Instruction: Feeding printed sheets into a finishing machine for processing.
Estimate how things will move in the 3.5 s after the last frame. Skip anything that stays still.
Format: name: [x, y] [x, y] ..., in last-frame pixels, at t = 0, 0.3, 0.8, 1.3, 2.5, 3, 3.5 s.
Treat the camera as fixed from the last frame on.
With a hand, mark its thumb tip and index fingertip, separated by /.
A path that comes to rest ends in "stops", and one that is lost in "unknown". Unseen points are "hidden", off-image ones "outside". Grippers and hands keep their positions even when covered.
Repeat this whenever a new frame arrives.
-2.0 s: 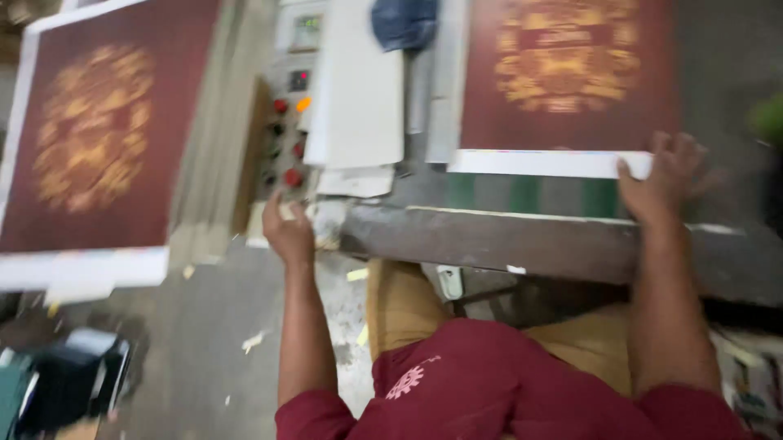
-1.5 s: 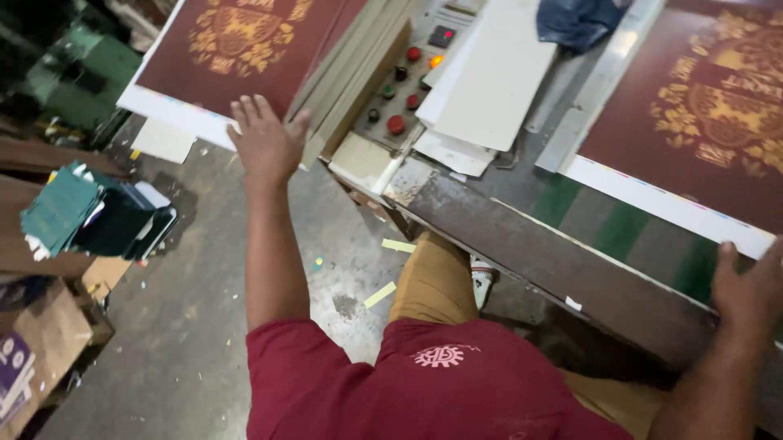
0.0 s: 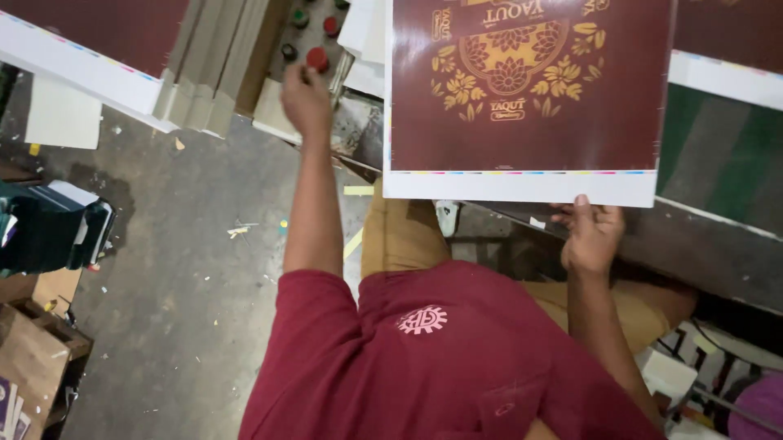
maroon and gold printed sheet: [524, 67] [573, 87] [620, 72] [657, 99] [682, 111] [692, 109] [668, 78]
left hand: [311, 69]/[307, 67] [291, 60]/[285, 64] [300, 53]/[284, 51] [297, 61]/[288, 59] [298, 64]/[285, 61] stops
right hand: [579, 196]/[581, 188] [628, 225]/[631, 214] [674, 253]/[676, 246] [687, 289]/[690, 283] [691, 298]/[694, 293] [696, 297]/[701, 290] [671, 260]/[669, 254]

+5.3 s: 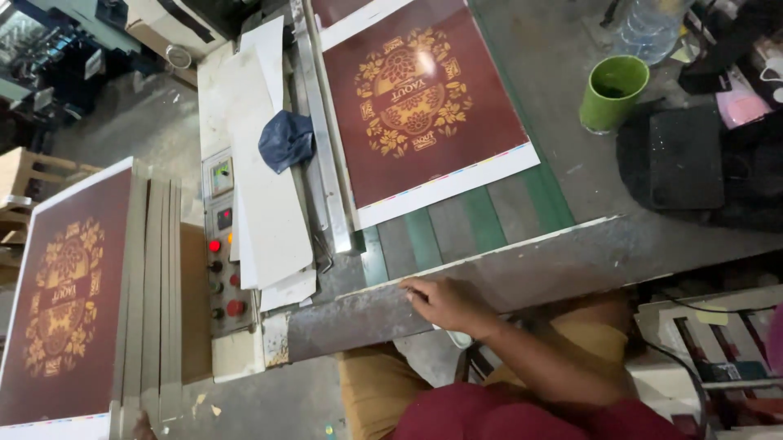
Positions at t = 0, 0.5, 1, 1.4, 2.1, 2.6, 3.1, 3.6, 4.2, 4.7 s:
maroon and gold printed sheet: [67, 297] [67, 297] [72, 282] [226, 258] [354, 223] [426, 173] [396, 183] [382, 152] [309, 100] [309, 100]
maroon and gold printed sheet: hidden hidden hidden [64, 288] [64, 288] [64, 288] [64, 288] [46, 300] [32, 320] [206, 255]
right hand: [411, 297]/[404, 286] [407, 292]/[401, 281] [406, 288]/[398, 276] [403, 298]/[395, 287] [475, 261]/[472, 258] [570, 250]/[571, 243] [546, 248]/[546, 236] [504, 195]/[501, 194] [478, 250]/[474, 243] [386, 313]/[379, 282]

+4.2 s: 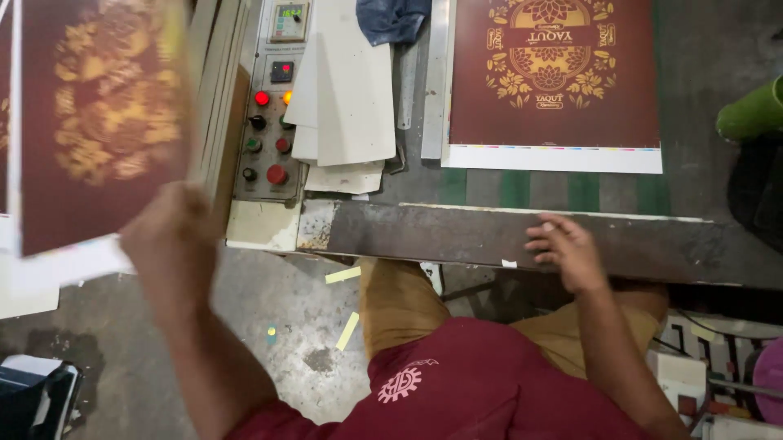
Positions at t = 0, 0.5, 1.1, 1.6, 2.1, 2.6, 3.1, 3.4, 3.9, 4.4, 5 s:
maroon and gold printed sheet: [108, 98] [292, 113] [432, 101] [523, 110] [572, 119] [578, 116] [578, 109] [571, 105] [571, 72] [584, 29] [584, 29]
maroon and gold printed sheet: hidden [62, 84] [62, 84] [62, 84] [82, 68] [154, 90] [163, 80] [161, 84] [156, 86] [267, 127] [435, 126]
left hand: [196, 192]/[198, 210] [464, 193]/[453, 200] [284, 188]/[271, 174] [161, 220]/[95, 229] [114, 230]/[107, 231] [264, 182]/[253, 197] [284, 183]/[279, 185] [288, 186]/[283, 188] [282, 189]/[277, 191] [430, 192]/[420, 195] [378, 203]/[367, 176]
right hand: [551, 224]/[543, 215] [445, 251]/[446, 218] [552, 228]/[550, 224] [628, 248]/[628, 248] [652, 269]/[651, 271] [650, 269]/[649, 268] [638, 262]/[636, 264] [633, 242]/[634, 234] [634, 188]/[628, 187] [514, 237]/[510, 221] [543, 233]/[539, 225]

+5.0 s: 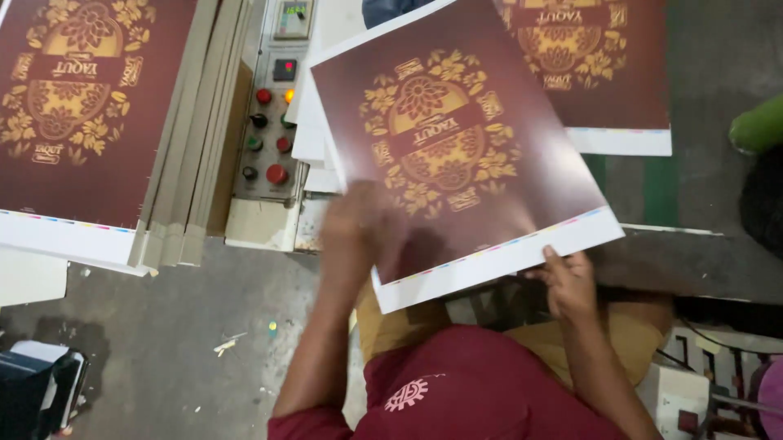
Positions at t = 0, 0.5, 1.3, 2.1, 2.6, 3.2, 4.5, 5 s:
maroon and gold printed sheet: [440, 137] [508, 140] [550, 172] [557, 174] [549, 150] [554, 98] [552, 19] [552, 19]
maroon and gold printed sheet: [73, 76] [73, 76] [73, 76] [7, 106] [24, 85] [54, 78] [291, 147] [399, 144]
left hand: [380, 214]/[369, 187] [165, 234]/[94, 234] [133, 226]/[115, 230] [111, 231]/[120, 242] [122, 228]/[127, 235] [121, 233]/[132, 240] [458, 244]/[443, 249] [319, 223]/[302, 201]
right hand: [547, 248]/[544, 240] [620, 276]/[624, 265] [664, 327]/[674, 312] [661, 315]/[669, 300] [629, 283]/[635, 273] [630, 217]/[632, 211] [434, 262]/[433, 242] [505, 253]/[504, 247]

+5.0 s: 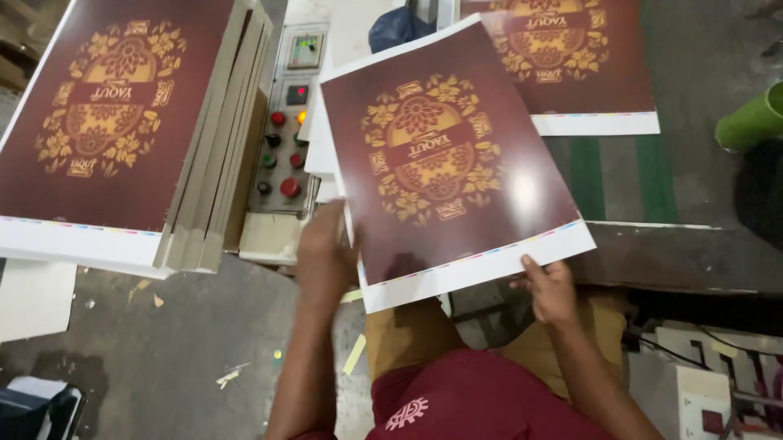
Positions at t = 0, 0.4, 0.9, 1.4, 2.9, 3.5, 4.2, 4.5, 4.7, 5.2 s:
maroon and gold printed sheet: [434, 149] [470, 143] [550, 143] [581, 153] [462, 35] stops
maroon and gold printed sheet: [113, 98] [113, 98] [113, 98] [113, 104] [139, 114] [330, 156] [440, 162] [471, 157] [492, 157] [528, 167]
left hand: [359, 226]/[345, 205] [171, 246]/[131, 240] [166, 244]/[143, 251] [143, 245]/[144, 264] [169, 245]/[166, 265] [479, 245]/[466, 253] [200, 237]/[182, 231] [185, 254]/[127, 266] [177, 258]/[137, 264] [174, 260]/[152, 285]
right hand: [523, 259]/[522, 255] [578, 257]/[575, 251] [655, 281]/[656, 271] [682, 298]/[687, 294] [632, 262]/[641, 248] [454, 287]/[454, 256] [568, 264]/[569, 257] [617, 263]/[621, 248] [649, 272]/[654, 259] [692, 298]/[695, 284]

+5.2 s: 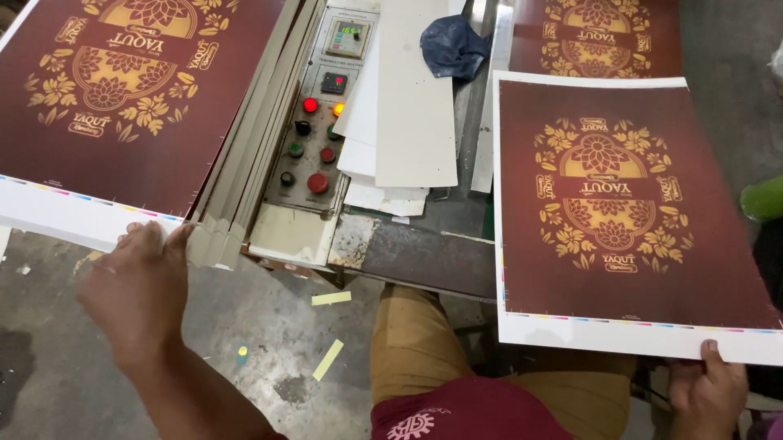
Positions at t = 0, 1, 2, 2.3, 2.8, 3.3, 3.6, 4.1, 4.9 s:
maroon and gold printed sheet: [608, 196] [713, 207] [660, 25] stops
maroon and gold printed sheet: [128, 64] [224, 108] [221, 118] [299, 127] [390, 114] [487, 150] [526, 156] [574, 169] [625, 197]
maroon and gold printed sheet: hidden [86, 83] [86, 83] [86, 83] [86, 83] [86, 83] [86, 83] [86, 83] [38, 70]
left hand: [184, 233]/[154, 258] [329, 219]/[307, 251] [362, 240]/[347, 248] [449, 254]/[429, 257] [527, 279]/[509, 274] [288, 238]/[277, 221] [222, 235]/[155, 228] [186, 232]/[140, 239] [170, 234]/[161, 260]
right hand: [705, 341]/[706, 327] [693, 341]/[705, 324] [657, 313]/[653, 301] [566, 290]/[558, 278] [478, 289]/[481, 283] [568, 293]/[562, 289] [602, 301]/[598, 296] [667, 321]/[668, 312] [714, 358]/[712, 345]

